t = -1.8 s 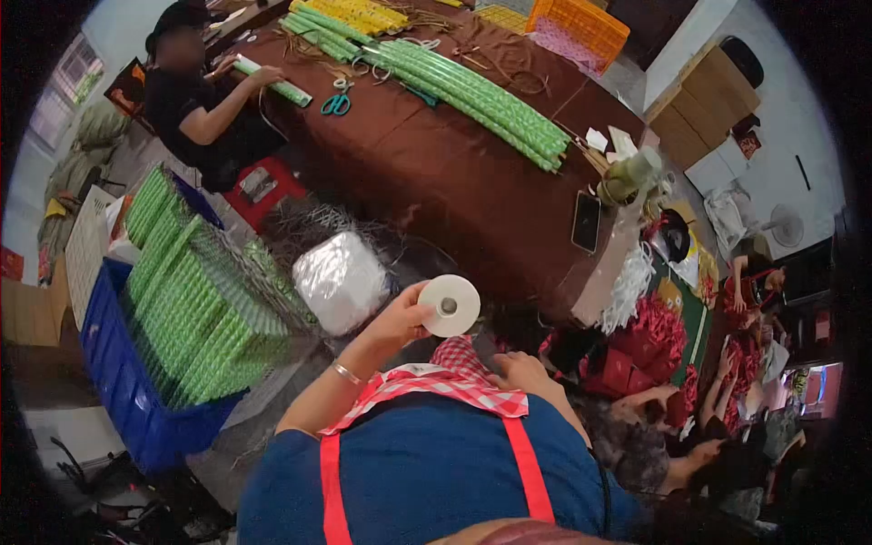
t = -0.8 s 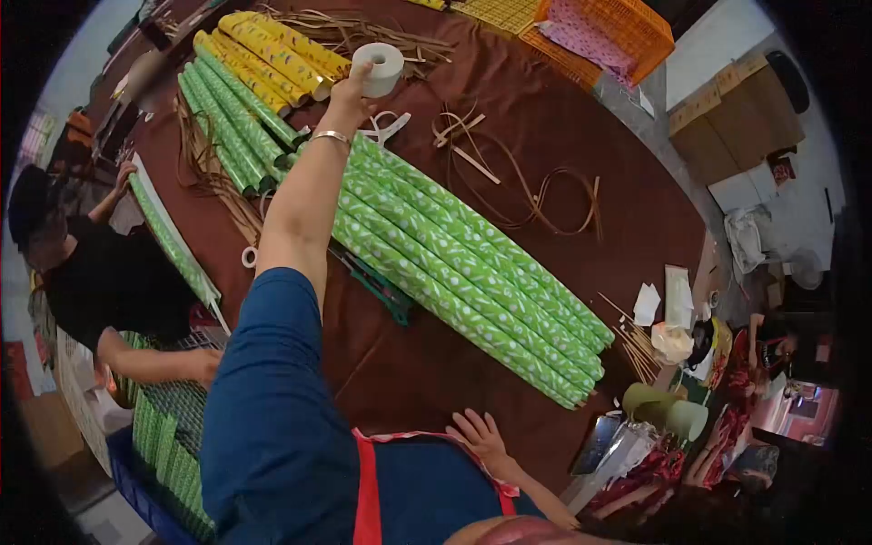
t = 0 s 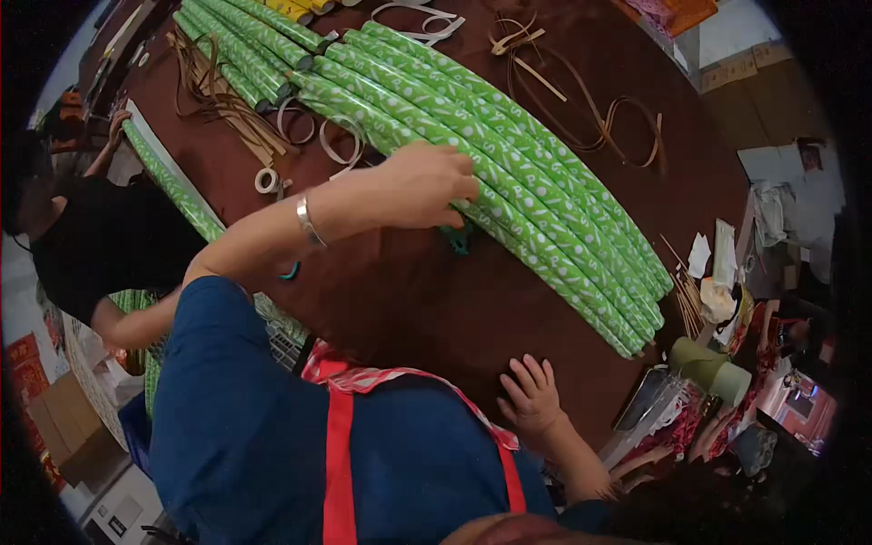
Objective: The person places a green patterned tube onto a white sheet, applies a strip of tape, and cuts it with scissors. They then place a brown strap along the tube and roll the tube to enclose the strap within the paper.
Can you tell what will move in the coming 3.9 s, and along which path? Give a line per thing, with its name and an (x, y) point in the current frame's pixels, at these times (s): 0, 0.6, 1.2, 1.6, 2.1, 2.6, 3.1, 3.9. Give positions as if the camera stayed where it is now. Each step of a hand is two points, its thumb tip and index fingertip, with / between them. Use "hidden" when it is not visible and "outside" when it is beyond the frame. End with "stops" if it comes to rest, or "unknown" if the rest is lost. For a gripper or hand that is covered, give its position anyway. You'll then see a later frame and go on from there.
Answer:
green patterned paper tube: hidden (228, 484) (228, 484) (228, 484) (228, 485) (246, 409) (300, 308) (386, 356)
left hand: (457, 221)/(465, 198) (305, 373)/(298, 362) (207, 433)/(202, 432) (256, 472)/(251, 474) (247, 472)/(237, 467) (264, 393)/(260, 372) (489, 444)/(496, 410) (401, 411)/(401, 404)
right hand: (503, 401)/(503, 378) (509, 377)/(516, 360) (487, 350)/(498, 340) (524, 322)/(534, 313) (506, 338)/(518, 328) (420, 408)/(416, 403) (380, 390)/(358, 381) (492, 403)/(490, 388)

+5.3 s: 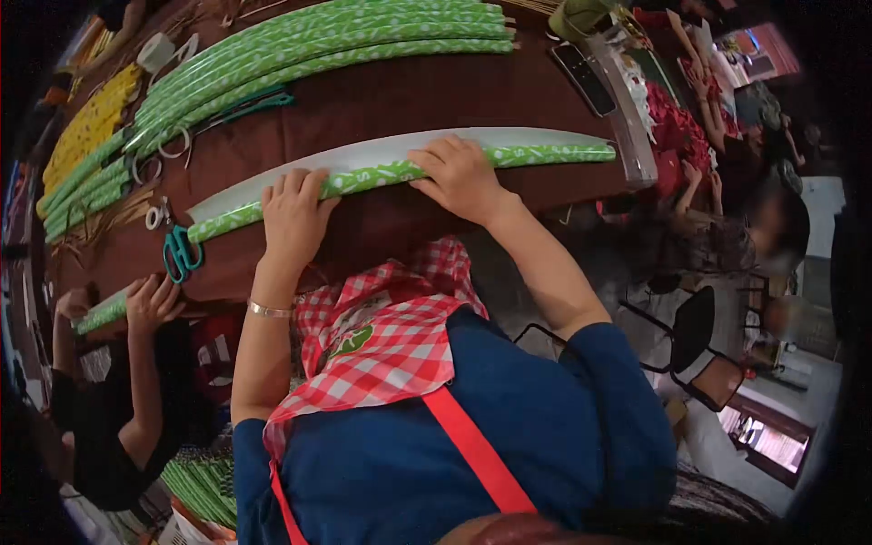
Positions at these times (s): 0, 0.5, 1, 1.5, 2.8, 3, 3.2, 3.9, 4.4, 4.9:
green patterned paper tube: (388, 172) (403, 157) (369, 162) (349, 186) (348, 180) (349, 192) (350, 198) (392, 184) (449, 170) (476, 161)
small white tape roll: (154, 217) (154, 217) (154, 217) (154, 217) (151, 218) (148, 214) (142, 183) (415, 115) (494, 103) (492, 127)
left hand: (331, 200)/(324, 173) (326, 189)/(318, 166) (329, 189)/(315, 169) (337, 207)/(313, 183) (151, 215)/(149, 208) (159, 219)/(155, 211) (151, 190)/(154, 192) (405, 133)/(416, 127) (482, 118)/(485, 116) (493, 147)/(487, 137)
right hand: (418, 185)/(415, 159) (479, 158)/(480, 136) (473, 149)/(472, 134) (445, 166)/(462, 148) (445, 152)/(467, 147) (448, 159)/(470, 153) (447, 164)/(467, 157) (434, 174)/(451, 159) (458, 173)/(472, 164) (536, 133)/(536, 124)

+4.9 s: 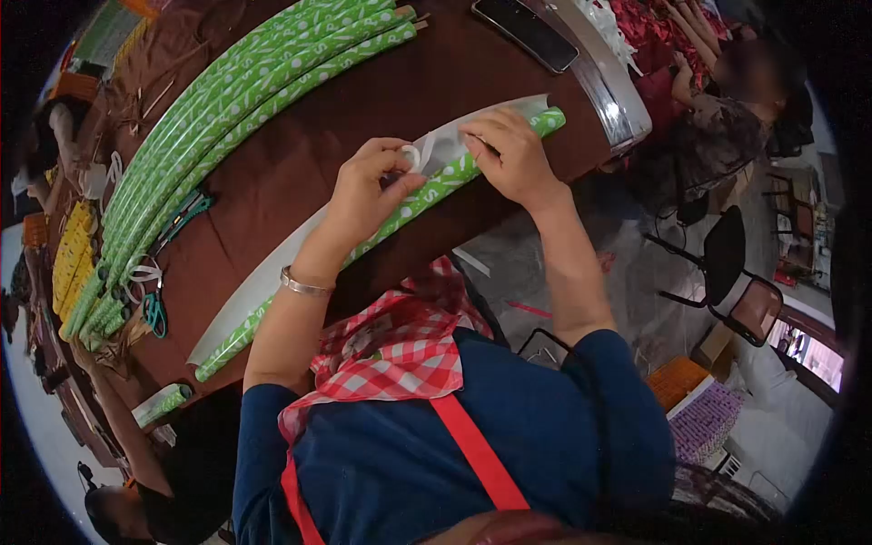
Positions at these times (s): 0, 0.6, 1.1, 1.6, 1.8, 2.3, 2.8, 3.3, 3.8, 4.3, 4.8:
green patterned paper tube: (402, 207) (398, 209) (405, 205) (416, 201) (417, 200) (422, 203) (421, 204) (414, 212) (402, 227) (399, 234) (397, 234)
small white tape roll: (407, 159) (407, 158) (394, 155) (392, 154) (391, 152) (394, 149) (394, 148) (381, 154) (333, 190) stops
left hand: (420, 179)/(410, 169) (422, 181)/(411, 169) (401, 164)/(401, 172) (400, 166)/(395, 171) (400, 161)/(395, 165) (407, 160)/(394, 163) (407, 161)/(393, 163) (389, 164)/(384, 167) (345, 197)/(337, 198) stops
right hand: (469, 139)/(466, 128) (445, 144)/(448, 140) (507, 103)/(507, 103) (535, 93)/(537, 94) (535, 92)/(538, 94) (538, 89)/(541, 91) (536, 86)/(538, 89) (531, 87)/(540, 93) (532, 87)/(542, 89) (533, 83)/(545, 85) (530, 83)/(543, 82)

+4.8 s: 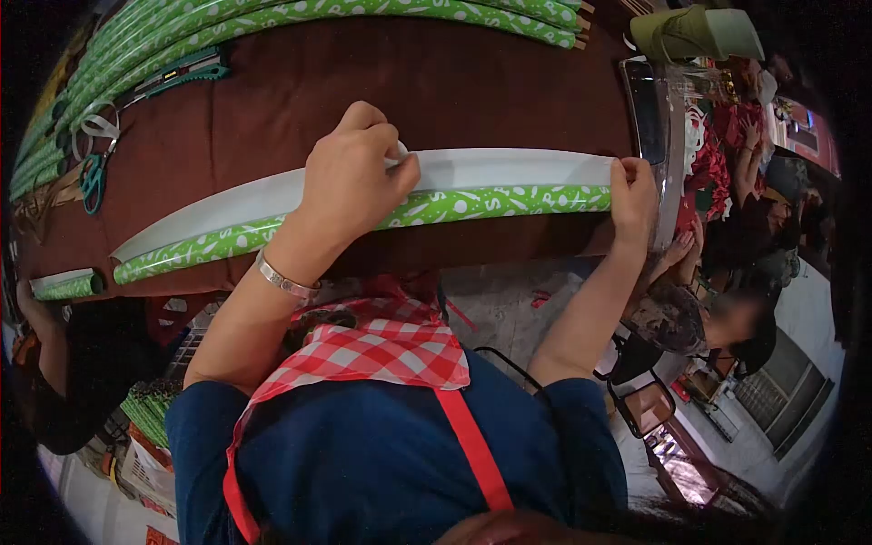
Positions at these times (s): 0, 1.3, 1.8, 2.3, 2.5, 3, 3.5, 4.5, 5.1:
green patterned paper tube: (402, 207) (383, 213) (349, 214) (303, 218) (293, 219) (288, 221) (288, 221) (235, 244) (208, 243)
small white tape roll: (395, 154) (397, 156) (388, 166) (132, 259) (110, 273) (123, 246) (126, 241) (129, 242) (102, 256)
left hand: (404, 157)/(387, 154) (407, 161)/(389, 158) (397, 173)/(376, 164) (123, 267)/(133, 271) (103, 269)/(116, 271) (128, 242)/(126, 238) (133, 229)/(127, 234) (136, 236)/(127, 238) (106, 248)/(104, 252)
right hand: (617, 160)/(623, 162) (424, 215)/(440, 175) (424, 210)/(437, 174) (424, 208)/(438, 174) (424, 207)/(438, 175) (425, 206)/(436, 175) (425, 205)/(438, 174) (185, 278)/(157, 237) (185, 278)/(159, 237)

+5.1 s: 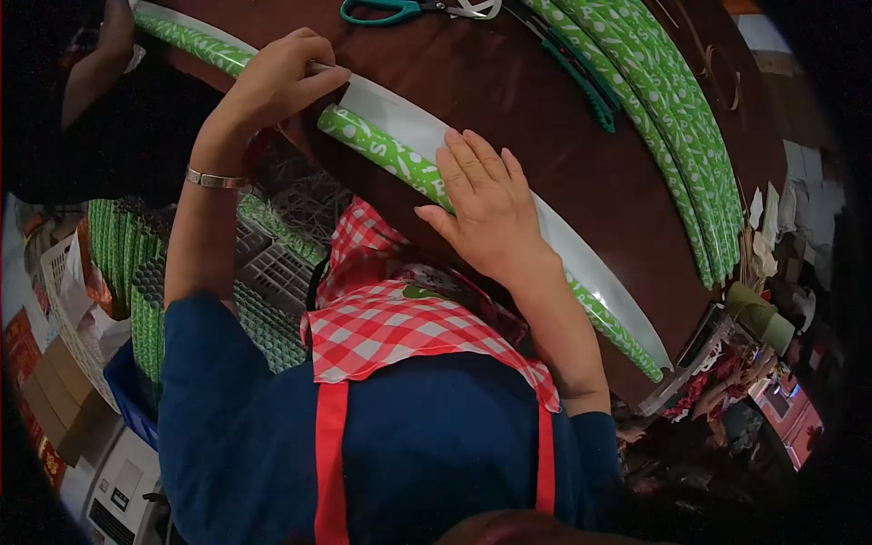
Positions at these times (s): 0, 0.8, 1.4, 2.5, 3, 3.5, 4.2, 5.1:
green patterned paper tube: (507, 225) (502, 220) (484, 191) (509, 200) (520, 210) (531, 213) (525, 207) (526, 206)
small white tape roll: (322, 69) (334, 71) (345, 77) (339, 74) (331, 68) stops
teal-handled scissors: (395, 10) (395, 10) (376, 11) (557, 87) (472, 46) (418, 40) (382, 47) (368, 43)
left hand: (342, 71)/(323, 67) (347, 73)/(327, 65) (341, 85)/(338, 76) (342, 81)/(338, 72) (342, 74)/(336, 67) stops
right hand: (426, 210)/(445, 153) (427, 214)/(443, 155) (397, 12)/outside (575, 110)/(585, 83) (510, 69)/(491, 12) (459, 35)/outside (428, 43)/(378, 9) (412, 31)/(374, 10)

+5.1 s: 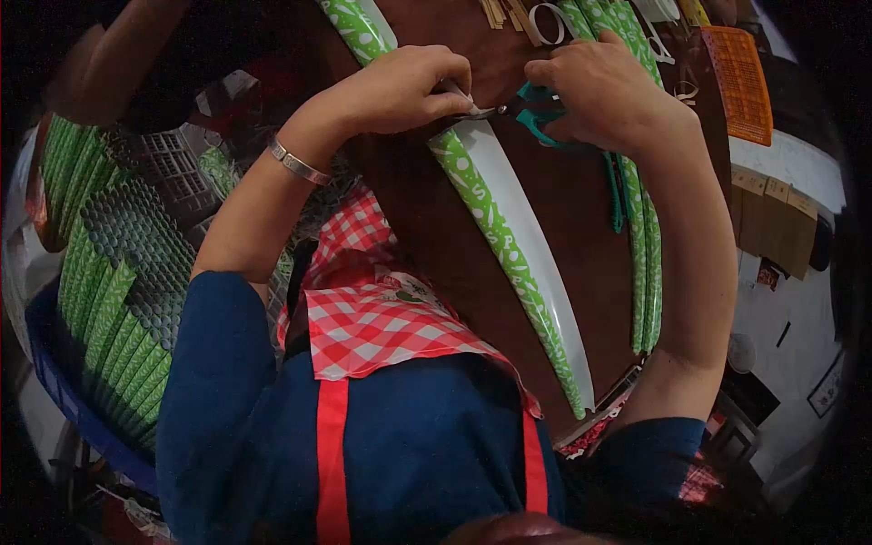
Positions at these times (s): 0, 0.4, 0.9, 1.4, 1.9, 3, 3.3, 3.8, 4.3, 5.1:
green patterned paper tube: (515, 259) (506, 271) (506, 271) (506, 271) (528, 336) (556, 350) (556, 350) (556, 350) (556, 350) (561, 368)
small white tape roll: (456, 93) (461, 80) (536, 148) (576, 125) hidden (551, 137) stops
teal-handled scissors: (529, 112) (540, 120) (557, 142) (569, 151) stops
long brown strap: hidden hidden hidden hidden hidden (591, 392) (568, 400) (546, 380) (555, 401) (576, 398)
short brown strap piece: hidden hidden hidden (718, 184) hidden (572, 212) (563, 190) (563, 190) hidden hidden
left hand: (467, 105)/(461, 91) (471, 89)/(464, 72) (533, 162)/(537, 147) (591, 142)/(598, 132) (688, 153)/(688, 152) (583, 279)/(606, 303) (557, 260)/(586, 286) (528, 255)/(542, 260) (529, 312)/(529, 307) (584, 390)/(586, 392)
right hand: (564, 126)/(543, 84) (548, 137)/(563, 106) (558, 155)/(579, 145) (640, 233)/(649, 238) (598, 349)/(611, 344) (583, 440)/(590, 445) (559, 454)/(569, 461) (543, 436)/(551, 436) (564, 443)/(562, 441) (577, 415)/(575, 416)

